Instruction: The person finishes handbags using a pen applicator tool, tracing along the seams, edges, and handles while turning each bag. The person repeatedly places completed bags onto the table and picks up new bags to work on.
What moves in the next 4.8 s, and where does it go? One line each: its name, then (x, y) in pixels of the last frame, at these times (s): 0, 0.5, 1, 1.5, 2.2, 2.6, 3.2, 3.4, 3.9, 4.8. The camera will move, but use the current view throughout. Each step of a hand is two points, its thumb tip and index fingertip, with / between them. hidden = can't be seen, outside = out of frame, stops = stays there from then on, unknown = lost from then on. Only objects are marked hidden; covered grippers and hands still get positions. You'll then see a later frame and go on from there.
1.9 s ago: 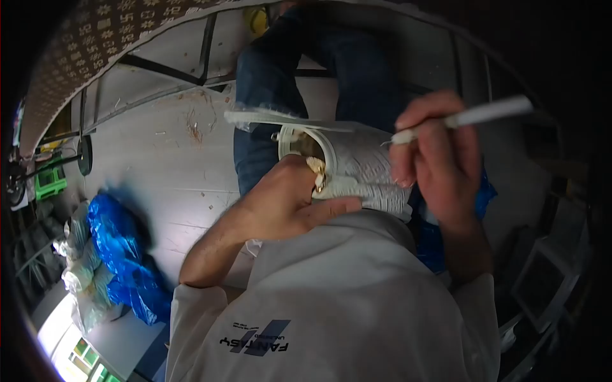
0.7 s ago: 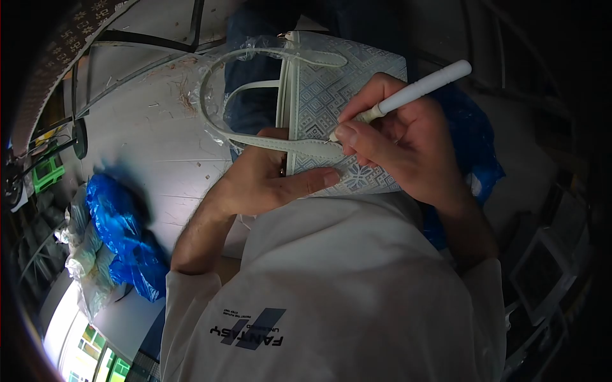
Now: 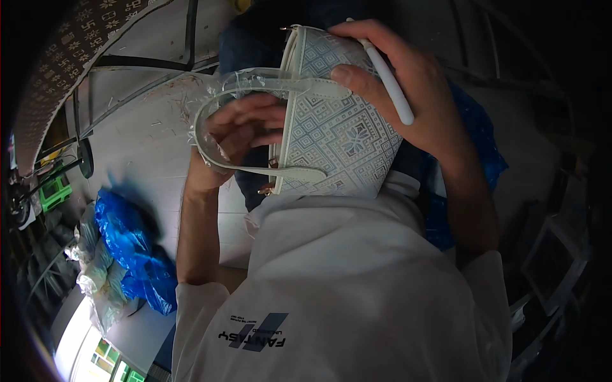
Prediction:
white pen applicator: (382, 71) (386, 79) (427, 82) (375, 120) (417, 84) (398, 121) (400, 117) (408, 116) (429, 123) (483, 163)
white patterned handbag: (335, 119) (337, 119) (354, 115) (323, 125) (261, 117) (260, 118) (283, 129) (293, 128) (301, 137) (336, 95)
left hand: (248, 134)/(270, 95) (279, 103)/(292, 85) (307, 170)/(318, 141) (304, 154)/(312, 126) (102, 136)/(149, 71) (189, 133)/(198, 106) (158, 116)/(204, 90) (184, 120)/(216, 99) (262, 184)/(215, 92) (283, 214)/(180, 88)
right hand: (332, 81)/(334, 39) (340, 111)/(328, 40) (384, 151)/(364, 46) (329, 160)/(323, 82) (382, 85)/(380, 34) (344, 130)/(350, 63) (357, 123)/(350, 61) (367, 123)/(360, 54) (363, 147)/(378, 45) (445, 197)/(437, 54)

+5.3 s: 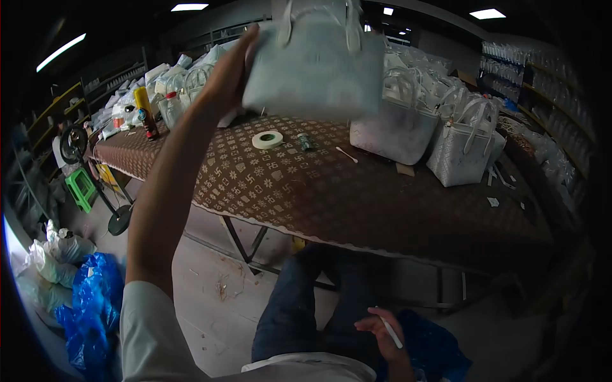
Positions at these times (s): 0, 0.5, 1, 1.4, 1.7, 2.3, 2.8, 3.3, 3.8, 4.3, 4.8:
white pen applicator: (389, 329) (370, 331) (360, 334) (358, 335) (355, 334) (355, 333) (347, 313) (371, 299) (364, 306) (396, 309) (398, 309)
white patterned handbag: (314, 72) (304, 28) stops
white patterned handbag: hidden hidden hidden hidden hidden hidden (436, 85) (411, 96) (417, 86) (442, 29) (341, 332)
left hand: (258, 35)/(279, 51) (231, 60)/outside (257, 167)/(254, 107) (182, 89)/(175, 23) (213, 98)/(194, 30) (247, 127)/(222, 45) (427, 47)/(436, 30) (413, 98)/(418, 93) (417, 68)/(413, 64) outside (300, 330)/(309, 322)
right hand: (380, 331)/(370, 307) (348, 338)/(350, 316) (339, 342)/(342, 321) (335, 340)/(338, 318) (335, 340)/(338, 318) (334, 343)/(337, 323) (334, 312)/(335, 300) (356, 299)/(362, 292) (352, 303)/(352, 294) (384, 303)/(382, 293) (375, 317)/(379, 293)

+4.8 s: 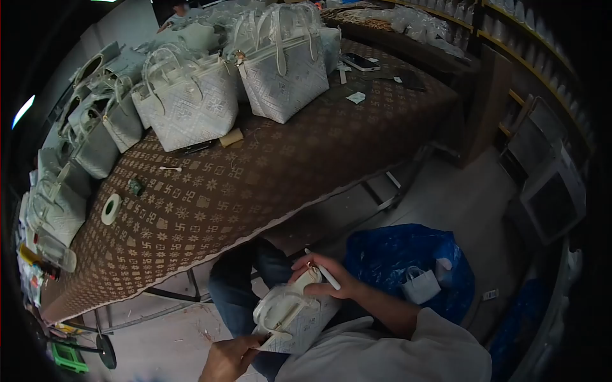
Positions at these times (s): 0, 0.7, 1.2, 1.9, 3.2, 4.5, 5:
white pen applicator: (323, 270) (295, 296) (283, 284) (298, 290) (304, 303) (287, 292) (281, 289)
white patterned handbag: (296, 317) (281, 326) (275, 318) (290, 303) (296, 316) (290, 309) (290, 311)
left hand: (257, 348)/(257, 338) (275, 353)/(273, 331) (247, 318)/(268, 309) (275, 310)/(276, 300) (265, 323)/(273, 325) (283, 314)/(282, 308) (284, 318)/(282, 311)
right hand: (306, 294)/(294, 268) (279, 308)/(272, 293) (264, 302)/(258, 281) (282, 308)/(272, 282) (291, 325)/(277, 300) (280, 294)/(265, 292) (267, 305)/(265, 302)

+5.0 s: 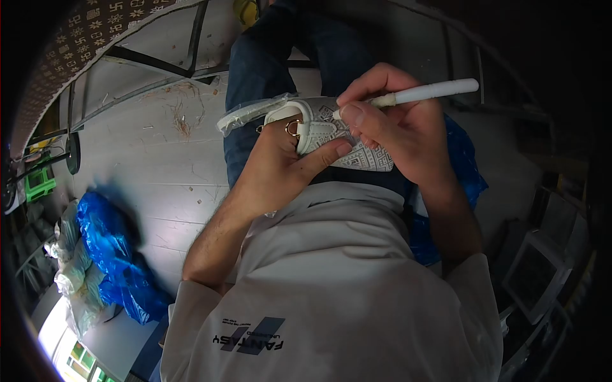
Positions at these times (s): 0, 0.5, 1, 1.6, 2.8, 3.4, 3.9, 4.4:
white pen applicator: (404, 97) (396, 102) (392, 77) (393, 134) (382, 158) (397, 147) (402, 123) (398, 77)
left hand: (341, 149)/(343, 134) (341, 147)/(341, 134) (351, 141)/(339, 139) (347, 143)/(336, 135) (340, 144)/(326, 139) (350, 143)/(339, 135) (346, 145)/(336, 140) (354, 145)/(345, 136)
right hand: (348, 110)/(342, 101) (335, 115)/(342, 107) (339, 97)/(345, 103) (330, 116)/(343, 115) (328, 118)/(340, 116) (335, 118)/(350, 117) (336, 113)/(351, 115) (352, 92)/(360, 103)

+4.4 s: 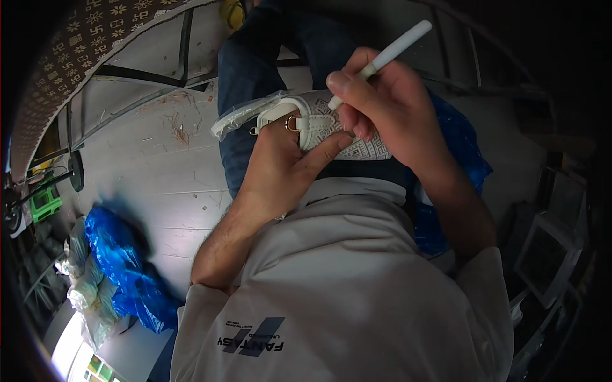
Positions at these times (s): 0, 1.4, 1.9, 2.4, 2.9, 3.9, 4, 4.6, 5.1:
white pen applicator: (377, 64) (386, 115) (386, 98) (364, 62) (381, 66) (372, 44) (390, 56) (373, 48) (388, 59)
white patterned handbag: (330, 127) (320, 121) (320, 125) (302, 167) (304, 168) (317, 167) stops
left hand: (342, 139)/(333, 131) (340, 141)/(322, 135) (340, 138)/(321, 130) (326, 158)/(313, 148) (330, 161)/(329, 141) (334, 164)/(337, 137) (336, 162)/(338, 139) (337, 165)/(336, 138) (349, 165)/(346, 143)
right hand: (329, 85)/(340, 96) (315, 105)/(330, 101) (314, 116)/(327, 106) (315, 81)/(324, 93) (302, 104)/(324, 90) (319, 92)/(328, 84) (318, 96)/(329, 85) (325, 81)/(337, 84) (321, 101)/(332, 87)

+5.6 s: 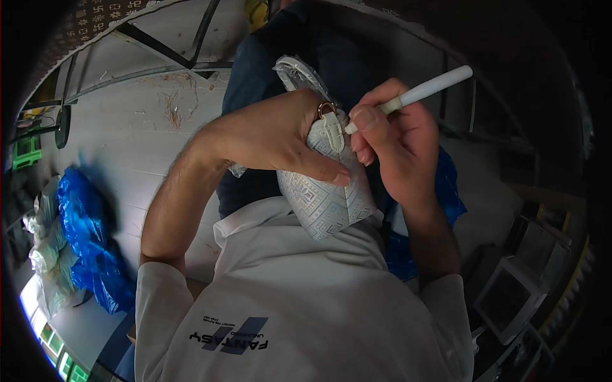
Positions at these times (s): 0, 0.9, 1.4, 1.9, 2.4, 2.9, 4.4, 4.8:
white pen applicator: (406, 98) (436, 128) (390, 123) (371, 132) (363, 141) (403, 211) (372, 137) (371, 143)
white patterned handbag: (323, 175) (330, 178) (315, 156) (309, 162) (301, 159) (308, 154) (330, 130) (331, 128)
left hand: (348, 182)/(346, 156) (321, 235)/(270, 192) (268, 192)/(277, 170) (258, 150)/(268, 163) (266, 239)/(270, 203) (282, 191)/(289, 162) (317, 189)/(318, 166) (316, 190)/(318, 164)
right hand: (358, 111)/(357, 115) (400, 95)/(383, 78) (353, 114)/(356, 91) (339, 124)/(344, 100) (322, 127)/(341, 96) (367, 158)/(390, 100) (324, 148)/(332, 141) (315, 151)/(328, 147)

